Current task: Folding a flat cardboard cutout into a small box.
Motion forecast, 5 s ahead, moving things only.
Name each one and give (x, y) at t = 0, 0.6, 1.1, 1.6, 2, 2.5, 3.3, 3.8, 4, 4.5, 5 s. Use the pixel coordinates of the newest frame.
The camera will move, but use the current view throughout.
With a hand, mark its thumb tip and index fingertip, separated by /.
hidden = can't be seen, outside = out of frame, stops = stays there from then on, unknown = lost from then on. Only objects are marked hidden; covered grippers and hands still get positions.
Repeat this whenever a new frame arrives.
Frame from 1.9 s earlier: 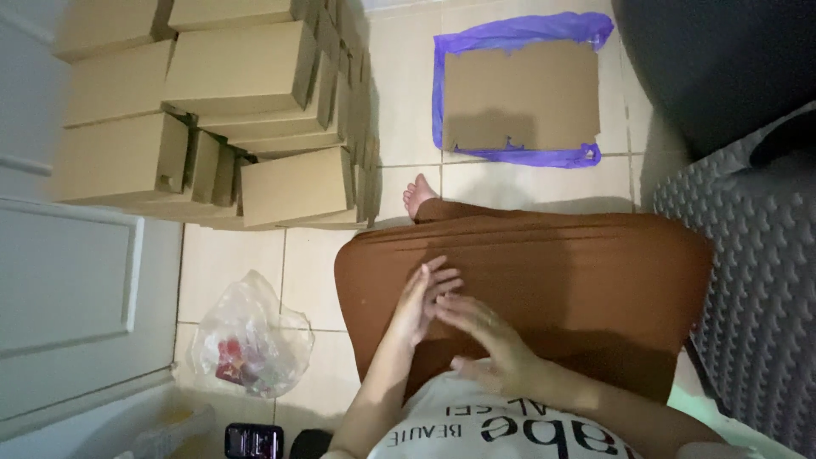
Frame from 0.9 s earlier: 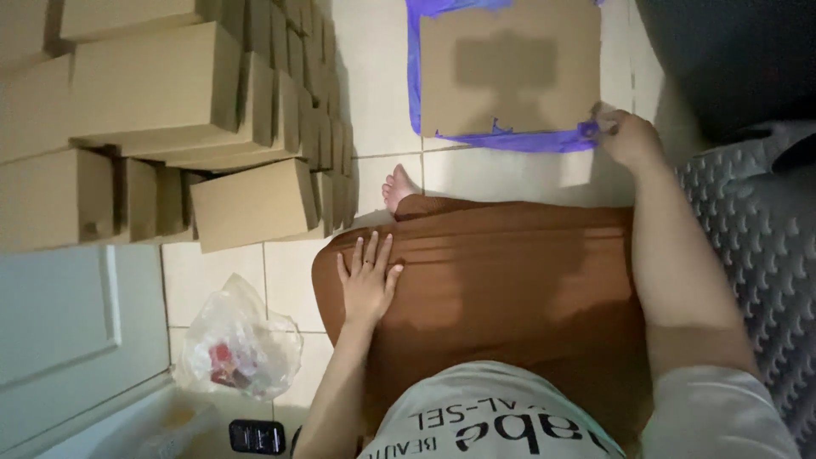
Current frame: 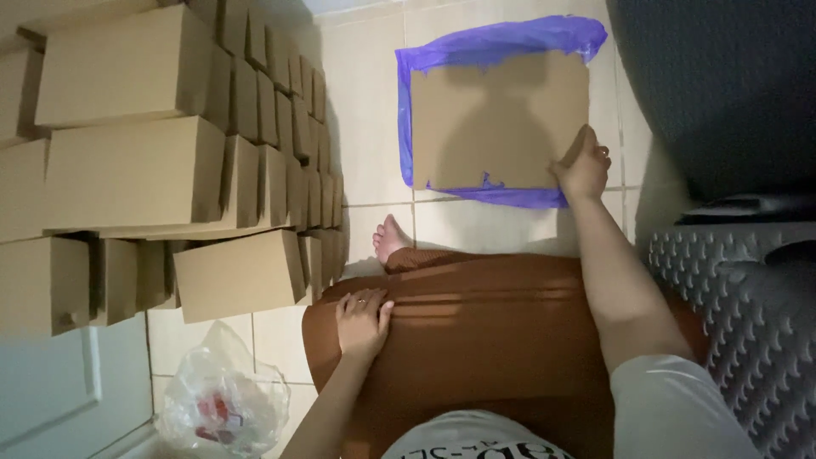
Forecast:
right hand: (548, 167)/(586, 130) (556, 163)/(602, 123) (553, 161)/(595, 129) (509, 180)/(519, 147) (512, 189)/(516, 166) (519, 188)/(521, 170) (519, 186)/(528, 183) (518, 191)/(526, 178) (518, 182)/(524, 177) (513, 188)/(501, 176) (506, 184)/(499, 175)

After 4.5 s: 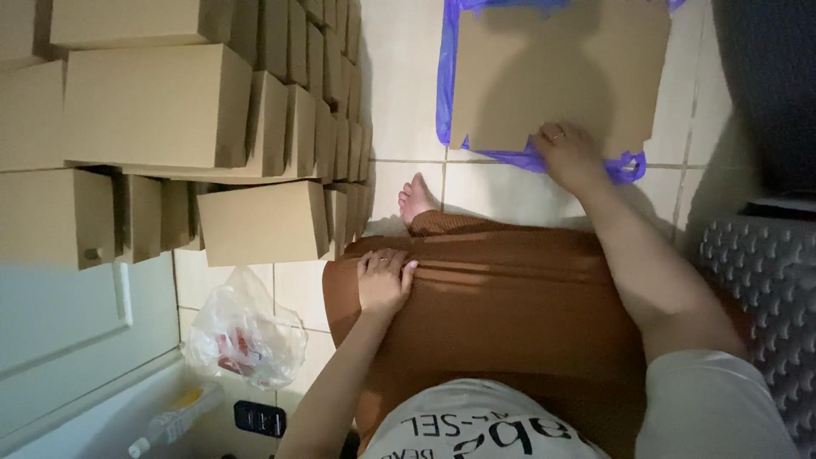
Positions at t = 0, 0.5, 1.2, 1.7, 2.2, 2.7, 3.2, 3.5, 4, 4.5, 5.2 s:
flat brown cardboard cutout: (557, 75) (556, 76) (568, 57) (648, 32) (679, 146) (593, 274) (547, 361) (538, 335) (523, 335) (508, 362) (528, 344)
left hand: (415, 264)/(405, 254) (414, 263)/(405, 254) (413, 261)/(403, 252) (412, 256)/(396, 256) (393, 250)/(396, 237) (421, 326)/(420, 284) (410, 363)/(422, 348) (406, 361)/(417, 339) (403, 359)/(355, 325) (444, 414)/(372, 356) (411, 335)/(409, 318)
right hand: (549, 153)/(538, 140) (543, 148)/(536, 138) (601, 99)/(599, 102) (789, 130)/(815, 117) (815, 256)/outside (752, 327)/(764, 315) (691, 400)/(706, 367) (650, 376)/(670, 335) (588, 372)/(588, 354) (567, 388)/(568, 373) (580, 394)/(592, 367)

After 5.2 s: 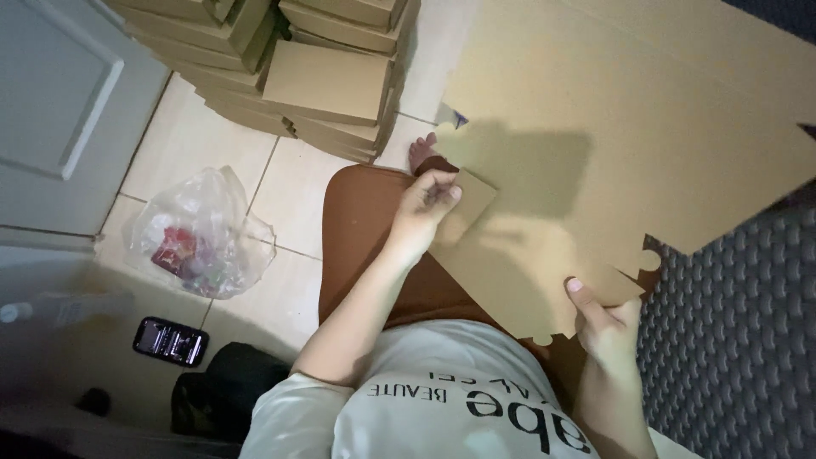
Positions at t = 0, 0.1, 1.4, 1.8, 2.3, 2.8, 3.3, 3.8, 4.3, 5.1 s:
flat brown cardboard cutout: (606, 159) (607, 158) (614, 152) (573, 150) (569, 166) (557, 158) (664, 170) (666, 170) (655, 168) (642, 170)
left hand: (466, 190)/(465, 181) (465, 195)/(460, 189) (490, 258)/(485, 257) (476, 254)/(478, 253) (475, 243)/(470, 264) (473, 243)/(478, 247) (448, 228)/(461, 212) (483, 251)/(492, 240) (500, 271)/(495, 260) (480, 250)/(480, 244)
right hand: (574, 281)/(589, 260) (576, 287)/(589, 267) (636, 288)/(616, 267) (578, 266)/(580, 250) (608, 259)/(597, 272) (608, 260)/(590, 271) (683, 270)/(658, 268) (695, 265)/(672, 250) (684, 262)/(658, 254) (672, 259)/(646, 253)

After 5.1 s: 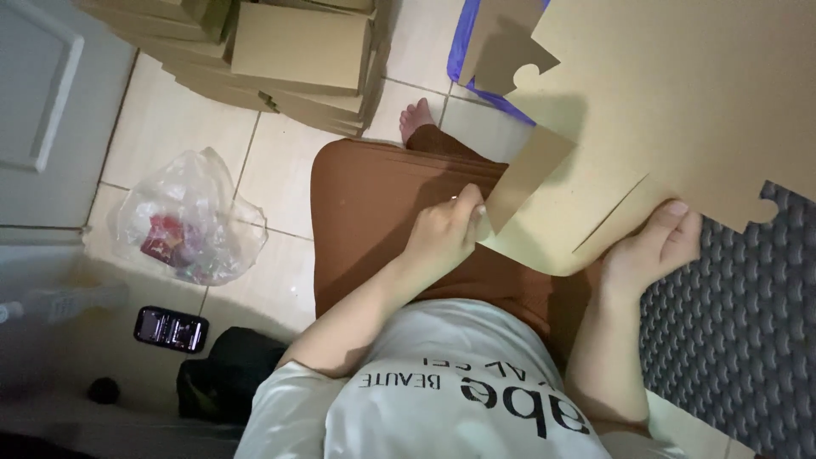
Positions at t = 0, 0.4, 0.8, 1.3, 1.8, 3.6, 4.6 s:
flat brown cardboard cutout: (650, 112) (635, 110) (567, 74) (548, 76) (551, 110) (497, 167) (497, 167)
plastic drink bottle with yellow label: (66, 302) (66, 302) (66, 302) (66, 302) (66, 302) outside outside
white bottle cap: (4, 311) (4, 311) (4, 311) (4, 311) hidden outside (247, 262)
left hand: (475, 208)/(475, 202) (474, 207)/(495, 201) (460, 191)/(466, 178) (451, 186)/(459, 170) (449, 204)/(457, 189) (3, 313)/(10, 343) (334, 257)/(255, 254)
right hand: (682, 207)/(654, 202) (672, 205)/(645, 205) (606, 212)/(603, 203) (596, 232)/(595, 227) (551, 243)/(560, 256) (654, 226)/(651, 223) (331, 264)/(345, 197)

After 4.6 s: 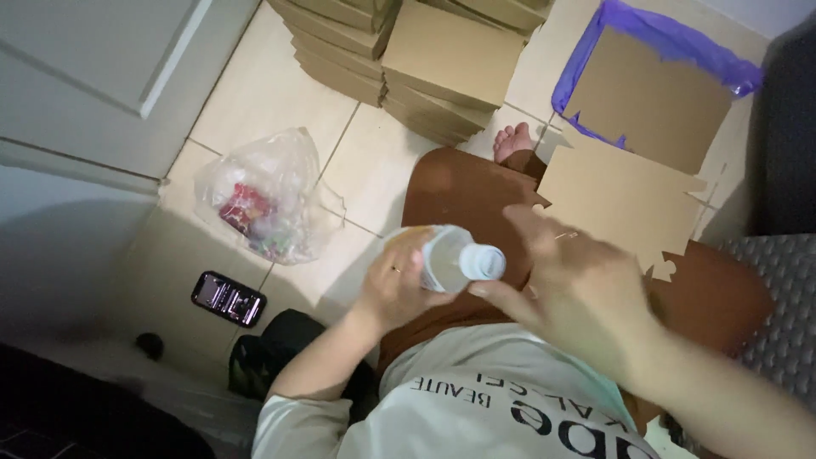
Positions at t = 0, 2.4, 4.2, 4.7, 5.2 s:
left hand: (458, 271)/(418, 253) (561, 443)/(568, 418) unknown

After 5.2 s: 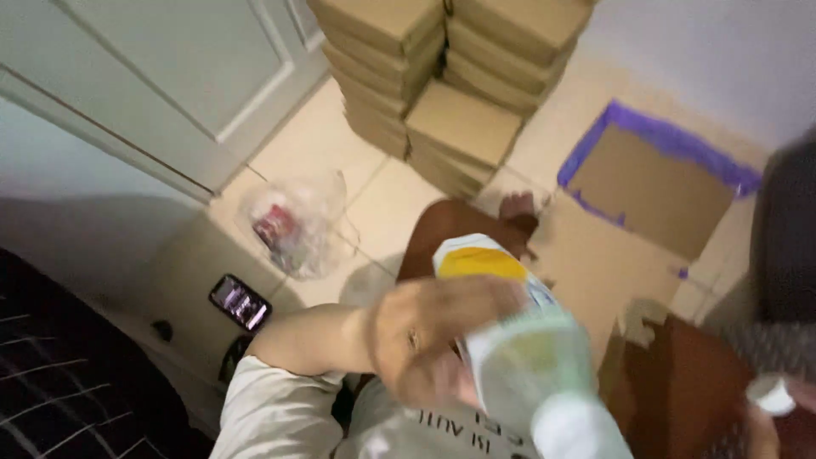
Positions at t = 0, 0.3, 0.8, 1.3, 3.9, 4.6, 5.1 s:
plastic drink bottle with yellow label: (516, 338) (423, 286) (426, 302) (437, 306) (184, 230) (209, 215) (209, 215)
white bottle cap: hidden (557, 334) (445, 290) (454, 295) (147, 226) (177, 206) (177, 206)
left hand: (468, 383)/(511, 331) (439, 317)/(387, 236) (436, 318)/(411, 260) (441, 322)/(423, 263) (193, 239)/(130, 231) (204, 224)/(164, 230) (289, 210)/(277, 194)

